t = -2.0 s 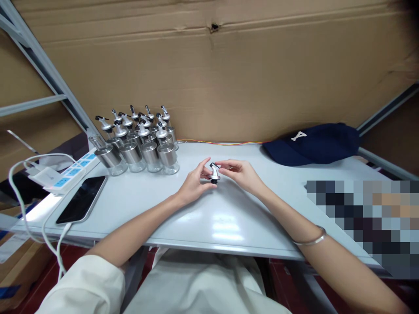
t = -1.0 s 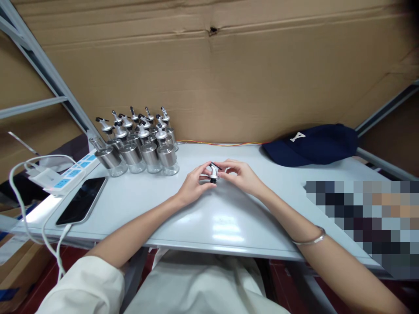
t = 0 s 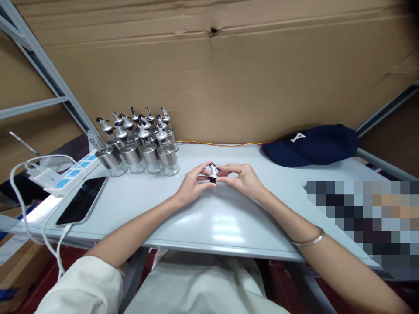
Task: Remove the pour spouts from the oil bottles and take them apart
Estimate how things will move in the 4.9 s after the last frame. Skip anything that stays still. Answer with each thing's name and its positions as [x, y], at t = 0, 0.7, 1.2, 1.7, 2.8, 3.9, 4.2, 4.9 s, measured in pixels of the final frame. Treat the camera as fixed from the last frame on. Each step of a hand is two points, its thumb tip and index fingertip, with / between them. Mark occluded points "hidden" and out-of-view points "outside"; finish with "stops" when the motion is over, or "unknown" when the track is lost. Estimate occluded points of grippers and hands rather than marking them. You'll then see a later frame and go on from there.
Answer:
silver and black pour spout: [213, 173] [214, 172] [211, 176] [213, 174] [234, 156] [246, 150] [241, 154] [233, 162]
glass oil bottle with steel sleeve: [111, 159] [111, 159] [111, 159] [111, 159] [114, 157] [221, 194] [223, 198] [224, 201]
left hand: [216, 186]/[213, 163] [210, 171]/[214, 167] [207, 171]/[214, 171] [210, 173]/[214, 168] [111, 140]/[99, 139] [248, 176]/[232, 175] [248, 182]/[236, 178] [250, 190]/[237, 185]
right hand: [216, 179]/[214, 174] [217, 174]/[215, 170] [215, 175]/[214, 174] [215, 178]/[216, 174] [231, 157]/[236, 162] [251, 158]/[245, 142] [247, 165]/[240, 152] [237, 185]/[230, 163]

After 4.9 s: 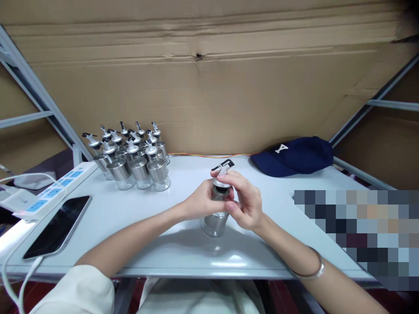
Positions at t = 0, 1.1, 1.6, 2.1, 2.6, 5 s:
silver and black pour spout: [222, 179] [224, 183] [221, 186] [217, 193] [123, 178] [83, 153]
glass oil bottle with steel sleeve: [215, 218] [215, 218] [215, 220] [210, 223] [138, 207] [97, 174]
left hand: [240, 207]/[228, 201] [220, 181]/[228, 204] [219, 187]/[223, 201] [212, 181]/[221, 207] [120, 174]/[134, 183] [77, 152]/[92, 160]
right hand: [227, 203]/[218, 180] [219, 202]/[222, 186] [220, 201]/[216, 192] [225, 207]/[222, 191] [226, 193]/[223, 181] unknown

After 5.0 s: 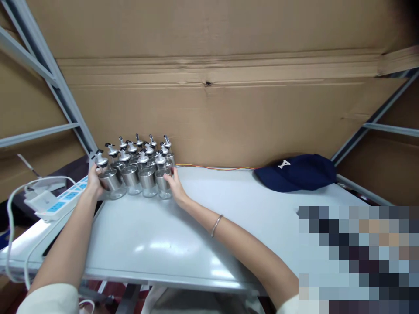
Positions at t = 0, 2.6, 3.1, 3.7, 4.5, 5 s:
glass oil bottle with steel sleeve: [164, 181] [164, 181] [164, 181] [163, 182] [203, 214] [213, 224]
silver and black pour spout: [160, 160] [160, 160] [160, 160] [160, 160] [206, 183] [218, 192]
small black spout lever cap: hidden hidden hidden hidden [208, 175] [220, 183]

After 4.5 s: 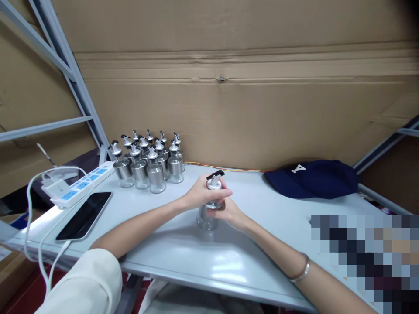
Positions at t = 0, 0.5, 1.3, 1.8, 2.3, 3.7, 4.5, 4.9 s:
glass oil bottle with steel sleeve: [209, 213] [219, 224] [224, 227] [222, 229] [221, 234] [217, 238] [221, 242] [219, 228]
silver and black pour spout: [214, 182] [227, 192] [231, 196] [231, 201] [235, 196] [227, 201] [232, 204] [243, 172]
small black spout lever cap: [217, 174] [229, 183] [234, 190] [234, 191] [240, 185] [229, 196] hidden hidden
left hand: [235, 195]/[224, 192] [228, 199]/[231, 203] [231, 203]/[240, 204] [224, 207]/[238, 210] [228, 199]/[240, 210] [238, 237]/[234, 241] [241, 237]/[235, 241] [241, 227]/[237, 213]
right hand: [205, 212]/[201, 191] [219, 213]/[209, 201] [227, 206]/[209, 204] [232, 202]/[216, 203] [230, 193]/[234, 197] [212, 219]/[221, 222] [209, 177]/[233, 202] [247, 153]/[252, 169]

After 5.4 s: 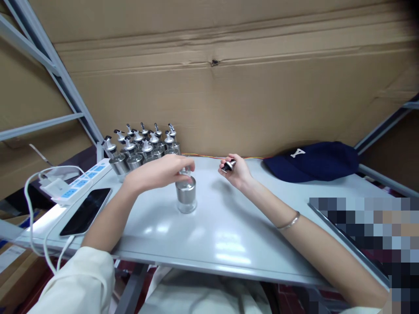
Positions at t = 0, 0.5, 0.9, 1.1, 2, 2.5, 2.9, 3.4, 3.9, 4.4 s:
glass oil bottle with steel sleeve: [186, 192] [169, 172] stops
silver and black pour spout: [228, 166] [225, 168] [220, 170] [213, 174] [213, 185] [213, 191] stops
left hand: [191, 178]/[191, 174] [166, 159]/[171, 160] [192, 160]/[197, 155] [212, 174]/[214, 152] [233, 215]/[235, 189] [220, 196]/[218, 196] [216, 194]/[212, 194] stops
right hand: [228, 156]/[233, 161] [223, 158]/[228, 162] [217, 160]/[222, 165] [210, 161]/[211, 170] [211, 183]/[212, 187] [211, 184]/[213, 189] [213, 184]/[223, 192] [214, 186]/[223, 193] stops

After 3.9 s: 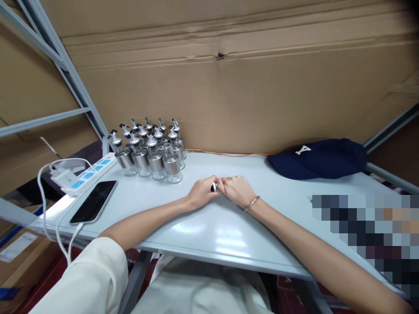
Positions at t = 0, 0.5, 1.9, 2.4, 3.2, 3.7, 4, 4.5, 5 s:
silver and black pour spout: [214, 188] [215, 187] [211, 178] [213, 178] [214, 179] [215, 178] [214, 178] [210, 178] [210, 177]
small black spout nozzle insert: hidden hidden [219, 175] [220, 176] [222, 177] [223, 176] [224, 177] [239, 171] [236, 173]
left hand: [218, 190]/[216, 189] [218, 189]/[215, 189] [220, 179]/[212, 181] [222, 180]/[213, 182] [225, 182]/[216, 184] [221, 177]/[220, 180] [221, 179]/[220, 179] [213, 171]/[210, 177] [213, 169]/[210, 176]
right hand: [218, 181]/[223, 188] [219, 180]/[223, 188] [240, 173]/[234, 174] [235, 174]/[230, 170] [223, 178]/[224, 184] [223, 174]/[230, 185] [223, 173]/[226, 186] [235, 165]/[235, 168] [235, 171]/[234, 170]

